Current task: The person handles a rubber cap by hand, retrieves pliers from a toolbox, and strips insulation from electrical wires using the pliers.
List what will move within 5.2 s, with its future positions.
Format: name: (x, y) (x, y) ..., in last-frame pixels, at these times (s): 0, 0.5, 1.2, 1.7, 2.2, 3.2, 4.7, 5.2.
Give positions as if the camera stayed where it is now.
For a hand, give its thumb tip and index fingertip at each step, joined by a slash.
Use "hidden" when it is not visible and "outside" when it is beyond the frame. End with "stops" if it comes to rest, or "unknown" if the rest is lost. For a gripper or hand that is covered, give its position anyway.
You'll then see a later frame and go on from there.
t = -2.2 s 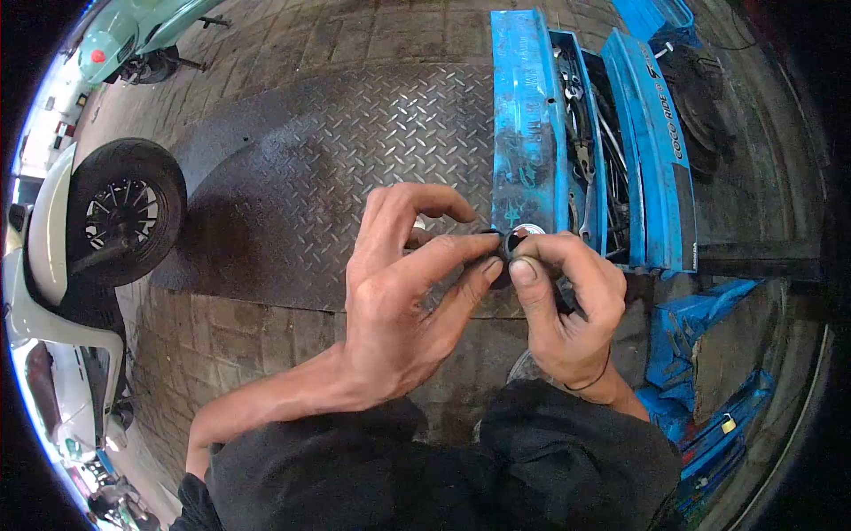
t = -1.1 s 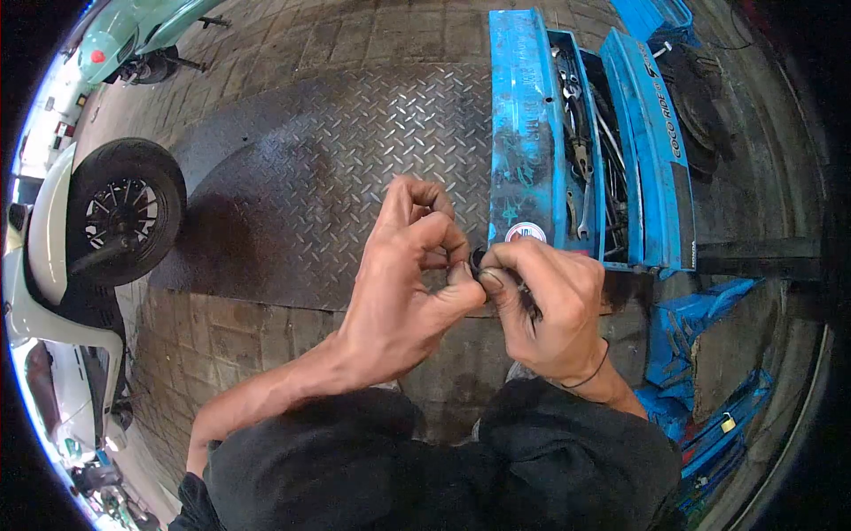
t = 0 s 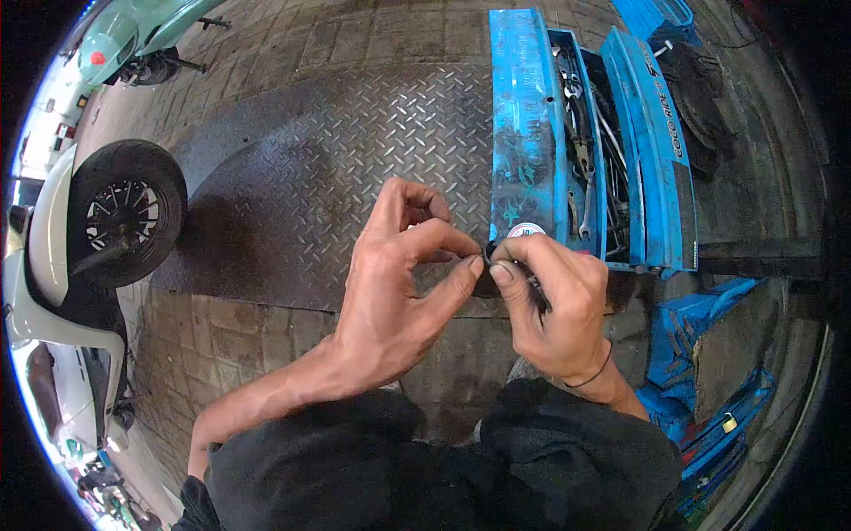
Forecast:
black rubber socket cap with wires: (488, 272) (480, 292) (537, 319) (515, 311) (492, 313) (494, 316) (499, 284) (484, 273)
small orange-handled pliers: (537, 292) (542, 295) (564, 281) (569, 280) (556, 290) (545, 281) (572, 284) (575, 278)
left hand: (472, 270)/(466, 251) (459, 277)/(465, 265) (441, 261)/(428, 263) (494, 302)/(503, 270) (473, 286)/(469, 273) (493, 298)/(492, 268) (503, 331)/(499, 256) (497, 326)/(478, 240)
right hand: (492, 268)/(507, 260) (494, 279)/(504, 274) (574, 283)/(544, 284) (539, 279)/(525, 285) (508, 296)/(510, 289) (506, 285)/(506, 295) (528, 276)/(541, 265) (541, 265)/(545, 253)

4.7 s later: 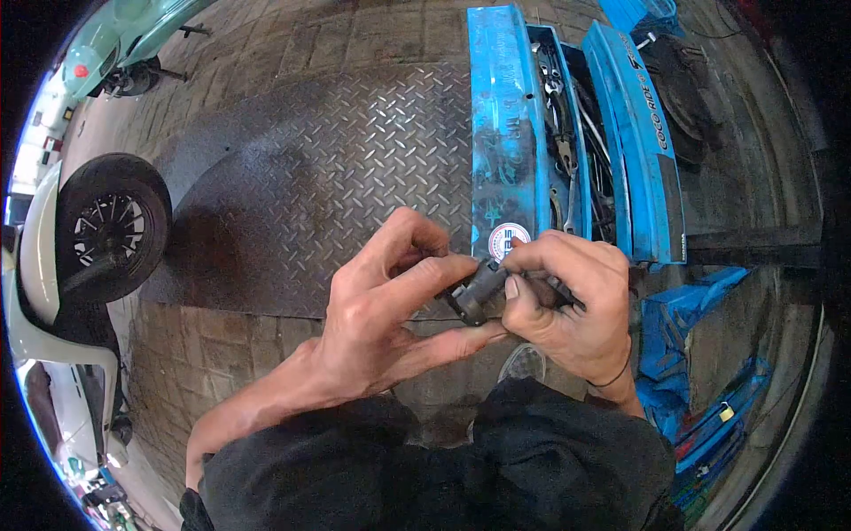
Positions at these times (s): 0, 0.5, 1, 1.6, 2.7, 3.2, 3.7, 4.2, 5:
black rubber socket cap with wires: (476, 291) (460, 281) (464, 281) (467, 275) (465, 307) (469, 295) (455, 307) (452, 314) (459, 292)
small orange-handled pliers: (552, 288) (555, 281) (559, 283) (545, 273) (542, 296) (548, 289) (532, 275) (523, 284) (541, 291)
left hand: (483, 338)/(475, 263) (476, 333)/(452, 247) (484, 339)/(456, 261) (493, 316)/(467, 263) (473, 284)/(462, 308) (469, 285)/(461, 298) (474, 298)/(448, 307) (472, 293)/(447, 315) (450, 279)/(450, 286)
right hand: (506, 282)/(519, 270) (520, 270)/(523, 258) (509, 291)/(524, 269) (502, 270)/(517, 261) (494, 323)/(503, 292) (491, 311)/(514, 281) (510, 308)/(488, 296) (501, 326)/(491, 316) (485, 306)/(511, 279)

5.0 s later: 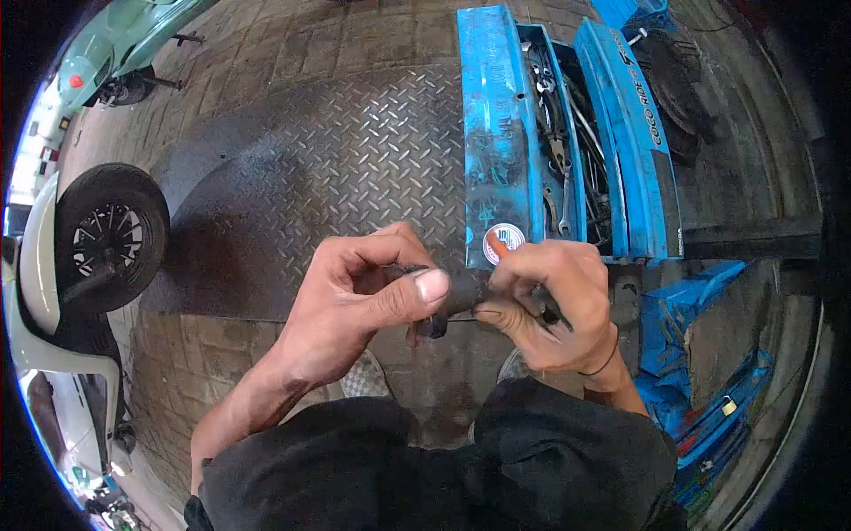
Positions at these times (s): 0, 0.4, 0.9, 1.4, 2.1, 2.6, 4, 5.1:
black rubber socket cap with wires: (449, 295) (438, 251) (445, 259) (445, 273) (449, 274) (447, 274) (445, 273) (449, 284)
small orange-handled pliers: (532, 291) (538, 291) (505, 306) (483, 340) (483, 349) (484, 356) stops
left hand: (438, 282)/(441, 288) (437, 276)/(430, 221) (467, 311)/(454, 227) (462, 322)/(456, 245) (465, 318)/(461, 248) (463, 320)/(459, 249) (458, 315)/(457, 254) (462, 334)/(456, 259)
right hand: (476, 307)/(501, 280) (500, 288)/(495, 268) (485, 280)/(495, 244) (487, 295)/(497, 264) (491, 293)/(496, 267) (488, 305)/(493, 267) (489, 290)/(489, 272) (485, 290)/(489, 274)

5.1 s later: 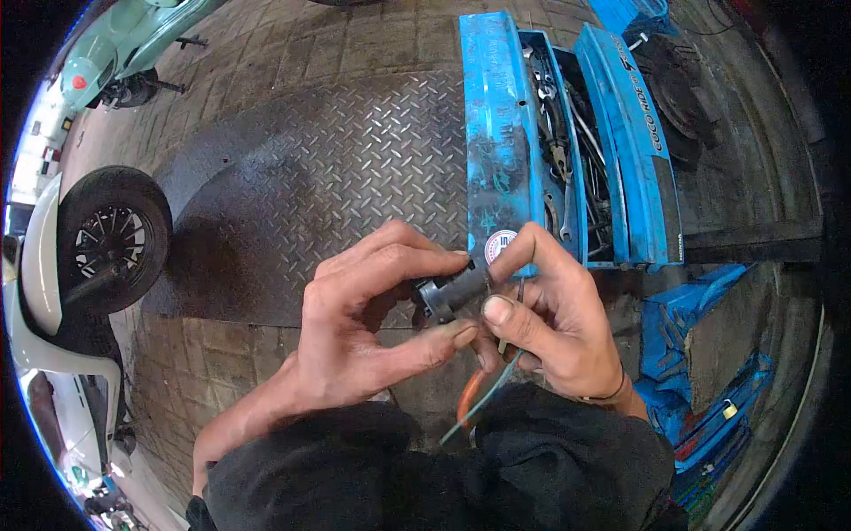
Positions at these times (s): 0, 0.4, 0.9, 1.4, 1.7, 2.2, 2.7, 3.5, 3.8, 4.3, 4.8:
black rubber socket cap with wires: (452, 292) (452, 297) (454, 301) (449, 298) (450, 314) (441, 315) (450, 302) (452, 286) (448, 281) (449, 288) (516, 355)
small orange-handled pliers: (483, 368) (489, 376) (501, 341) (542, 306) (533, 306) (542, 279) (538, 289) (535, 286) (525, 287) (530, 300) (558, 337)
left hand: (464, 341)/(459, 267) (457, 342)/(456, 270) (454, 342)/(462, 287) (464, 345)/(454, 272) (465, 357)/(464, 285) (460, 359)/(459, 282) (470, 349)/(454, 273) (468, 324)/(455, 265) (465, 312)/(456, 267) (458, 311)/(457, 278) (536, 335)/(544, 346)
right hand: (487, 298)/(491, 281) (490, 295)/(488, 284) (494, 295)/(499, 280) (489, 306)/(497, 276) (491, 303)/(501, 285) (499, 274)/(503, 273) (489, 288)/(499, 276) (487, 280)/(494, 273) (487, 286)/(495, 271) (487, 289)/(498, 280) (554, 343)/(551, 318)

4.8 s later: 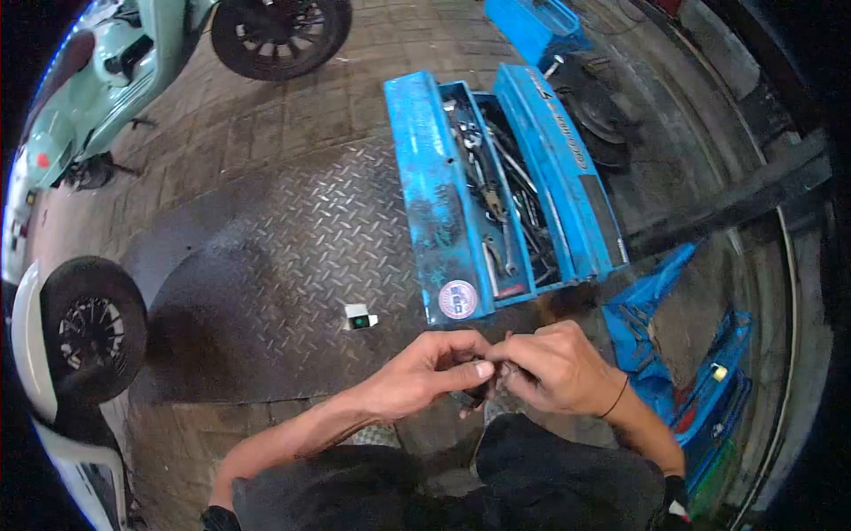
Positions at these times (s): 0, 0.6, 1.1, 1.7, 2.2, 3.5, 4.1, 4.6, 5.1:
black rubber socket cap with wires: (479, 385) (434, 312) (415, 330) (422, 376) (432, 354) (398, 242) hidden (535, 524) (520, 454)
small orange-handled pliers: (511, 362) (500, 295) (493, 302) (490, 360) hidden hidden hidden (524, 268) (502, 261)
left hand: (490, 365)/(501, 372) (453, 328)/(433, 262) (442, 353)/(398, 270) (420, 376)/(425, 307) (422, 331)/(439, 313) (397, 206)/(422, 218) unknown
right hand: (509, 368)/(500, 349) (462, 315)/(461, 295) (446, 327)/(449, 308) (447, 404)/(443, 363) (438, 386)/(452, 351) (405, 280)/(432, 239) unknown

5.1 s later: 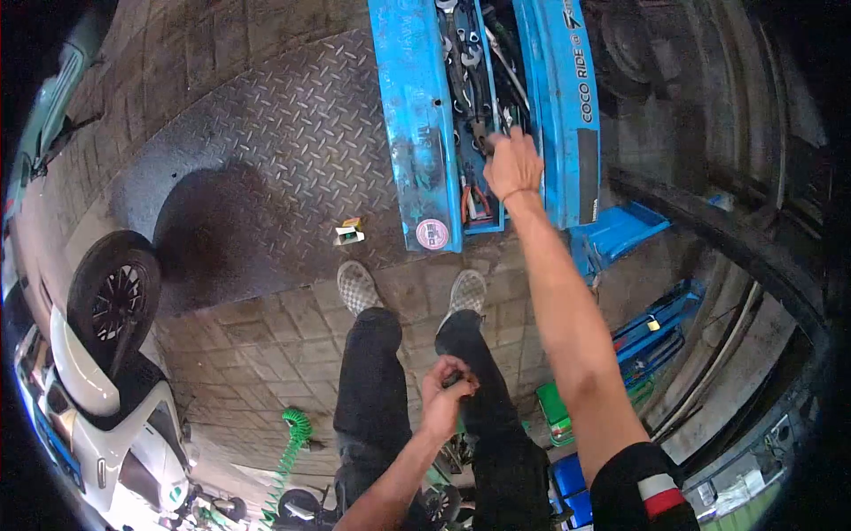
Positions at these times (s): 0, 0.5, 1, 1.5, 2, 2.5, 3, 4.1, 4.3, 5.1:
black rubber socket cap with wires: (455, 381) (455, 366) (464, 361) (466, 350) (466, 340) (470, 341) (474, 339) (451, 330) (443, 327) (437, 287)
left hand: (474, 387)/(468, 373) (474, 373)/(467, 358) (480, 364)/(473, 350) (482, 353)/(475, 338) (478, 346)/(475, 332) (481, 343)/(478, 330) (482, 345)/(479, 330) (461, 335)/(457, 319) (456, 329)/(450, 313) (428, 260)/(422, 267)
right hand: (496, 158)/(492, 146) (463, 209)/(476, 207) (505, 187)/(521, 160) (485, 191)/(483, 167) (495, 219)/(500, 213) (468, 217)/(475, 213) (479, 220)/(485, 215) (433, 184)/(468, 167) (421, 192)/(463, 156) (573, 139)/(599, 100)

